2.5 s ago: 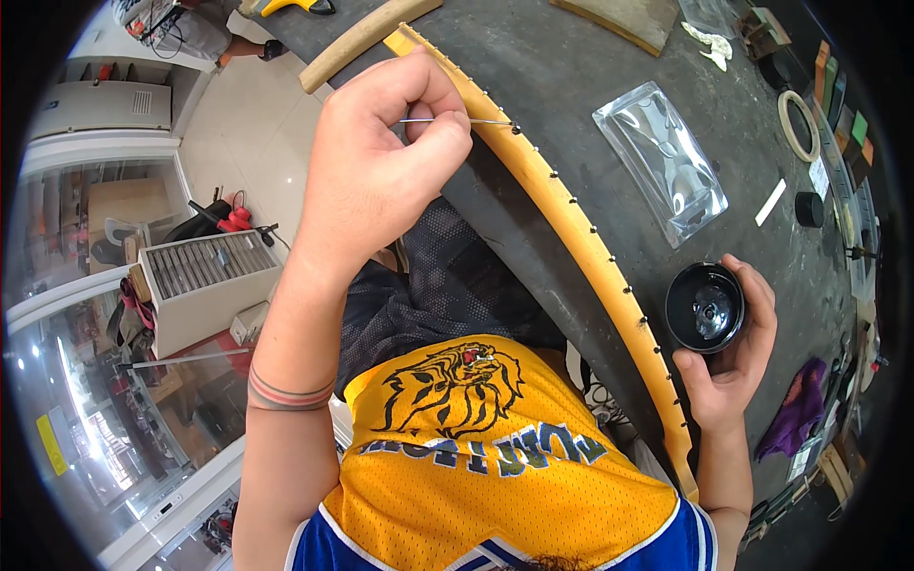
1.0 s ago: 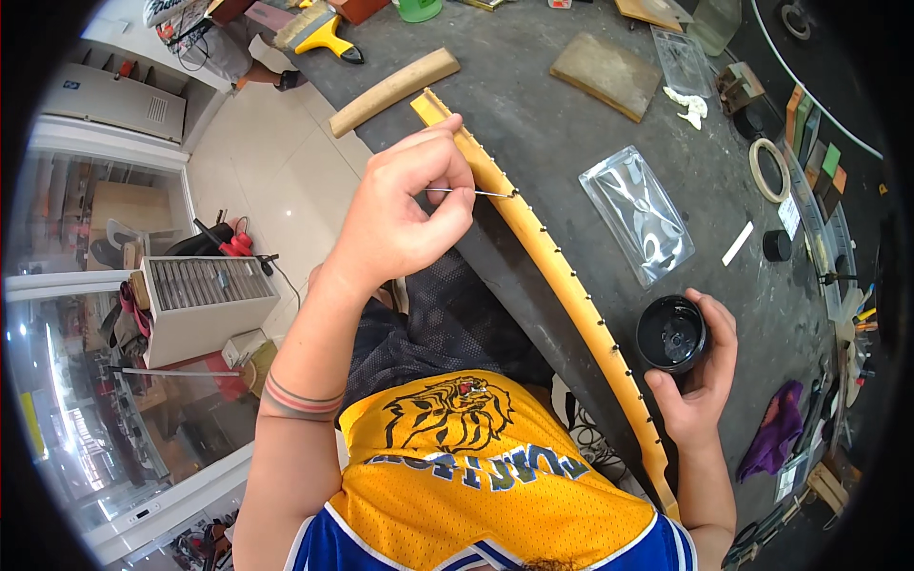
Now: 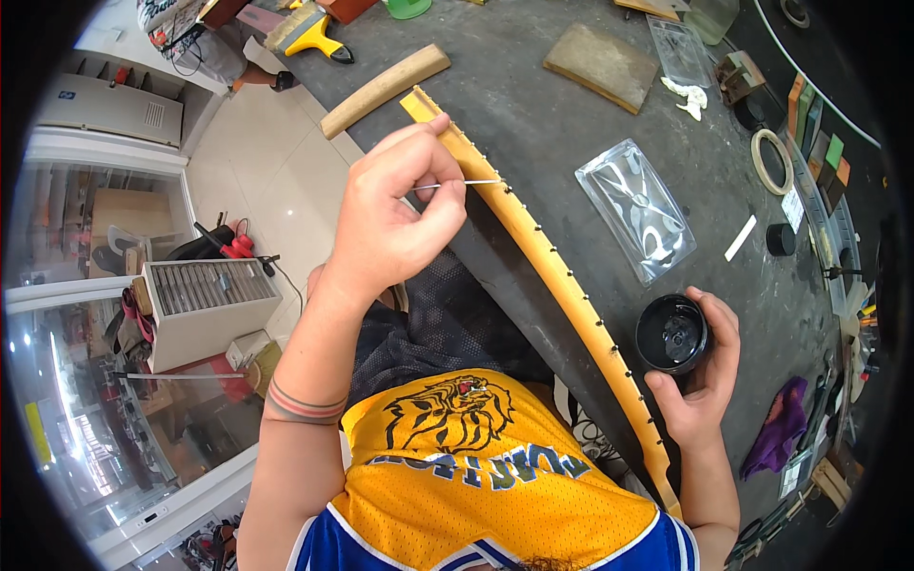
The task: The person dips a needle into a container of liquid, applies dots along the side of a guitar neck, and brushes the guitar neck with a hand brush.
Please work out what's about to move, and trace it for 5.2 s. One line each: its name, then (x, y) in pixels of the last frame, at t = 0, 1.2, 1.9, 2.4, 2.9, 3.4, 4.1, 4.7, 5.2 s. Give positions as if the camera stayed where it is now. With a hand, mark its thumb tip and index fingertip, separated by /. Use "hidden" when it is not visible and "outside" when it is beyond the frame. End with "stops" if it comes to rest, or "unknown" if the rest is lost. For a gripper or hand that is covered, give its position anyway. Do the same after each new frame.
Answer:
thin metal needle: (457, 184) (446, 61) (457, 88) (459, 94) (455, 104) hidden hidden (502, 216) (494, 236)
round black container: hidden (678, 324) (614, 262) (601, 233) (596, 229) stops
maple guitar neck: (567, 293) (577, 307) (557, 304) (544, 276) stops
left hand: (448, 187)/(446, 190) (446, 60)/(449, 65) (456, 90)/(456, 94) (454, 97)/(452, 101) (441, 101)/(444, 100) (537, 220)/(534, 217) (536, 223)/(525, 221) (491, 219)/(478, 214) (477, 239)/(471, 237)

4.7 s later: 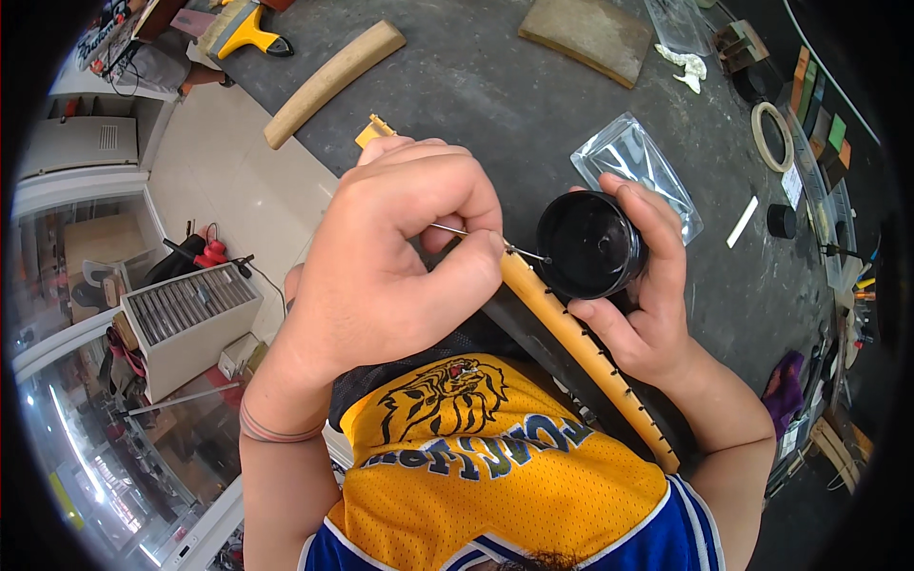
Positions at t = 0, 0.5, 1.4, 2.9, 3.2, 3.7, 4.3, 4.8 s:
thin metal needle: (490, 241) (481, 261) (488, 265) (489, 265) (530, 249) (537, 252) (542, 258) (529, 257)
left hand: (477, 245)/(461, 243) (462, 265)/(454, 267) (461, 267)/(462, 266) (463, 265)/(460, 263) (499, 249)/(504, 248) (510, 249)/(511, 250) (517, 254)/(512, 255) (508, 256)/(498, 253)

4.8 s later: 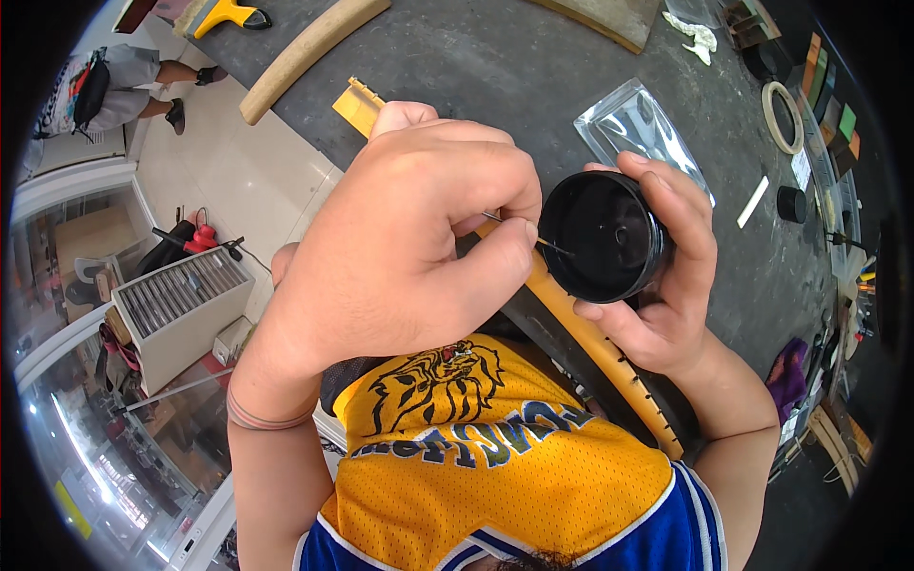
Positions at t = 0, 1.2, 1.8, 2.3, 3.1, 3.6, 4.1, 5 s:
thin metal needle: (531, 236) (432, 198) (428, 202) (500, 220) (491, 213) (429, 193) (421, 187) (410, 178)
left hand: (507, 235)/(495, 231) (415, 207)/(405, 208) (404, 210)/(395, 210) (465, 226)/(460, 221) (469, 221)/(449, 219) (414, 201)/(399, 200) (404, 195)/(391, 196) (390, 183)/(385, 185)

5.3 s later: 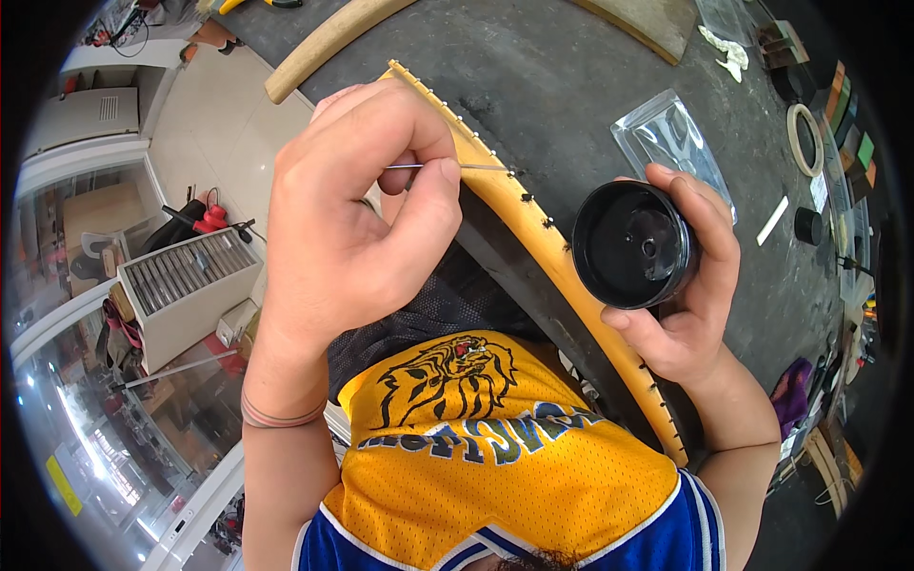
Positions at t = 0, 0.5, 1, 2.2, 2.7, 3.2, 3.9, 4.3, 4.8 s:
thin metal needle: (448, 167) (490, 184) (534, 204) (448, 169) (453, 173) (443, 167) (503, 223) (493, 204) (497, 202)
round black container: (634, 244) (643, 251) (639, 249) (637, 243) (635, 244) (636, 244) (658, 222) stops
left hand: (437, 172)/(428, 174) (552, 231)/(561, 232) (513, 210)/(493, 202) (429, 172)/(419, 176) (430, 176)/(424, 176) (427, 171)/(418, 174) (476, 243)/(486, 220) (474, 222)/(472, 209) (474, 227)/(477, 218)
right hand: (597, 315)/(669, 175) (595, 313)/(679, 188) (597, 315)/(679, 180) (600, 315)/(677, 174) (598, 314)/(675, 174) (598, 312)/(676, 177) (621, 283)/(708, 160) stops

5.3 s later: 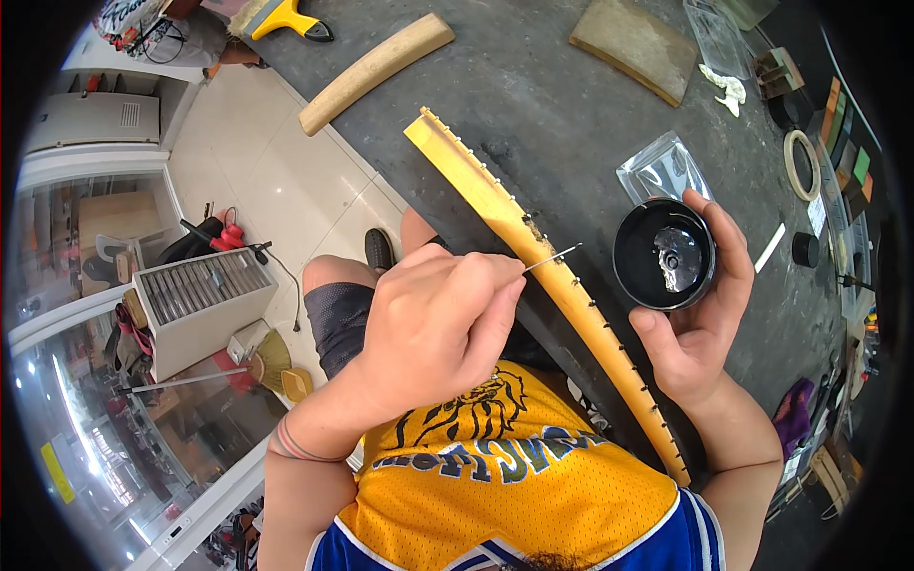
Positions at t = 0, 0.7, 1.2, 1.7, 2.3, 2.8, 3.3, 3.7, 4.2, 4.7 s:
thin metal needle: (534, 267) (503, 233) (469, 202) (408, 161) (434, 188) (437, 204) (429, 200) (544, 330) (560, 370) (573, 403)
round black container: (664, 255) (664, 255) (661, 257) (663, 256) (664, 254) (659, 256) (655, 248) (658, 248) (654, 241) (648, 238)
left hand: (506, 273)/(509, 266) (477, 239)/(475, 238) (449, 221)/(444, 219) (389, 174)/(391, 168) (409, 195)/(409, 188) (409, 208)/(413, 185) (411, 213)/(411, 200) (515, 323)/(525, 318) unknown

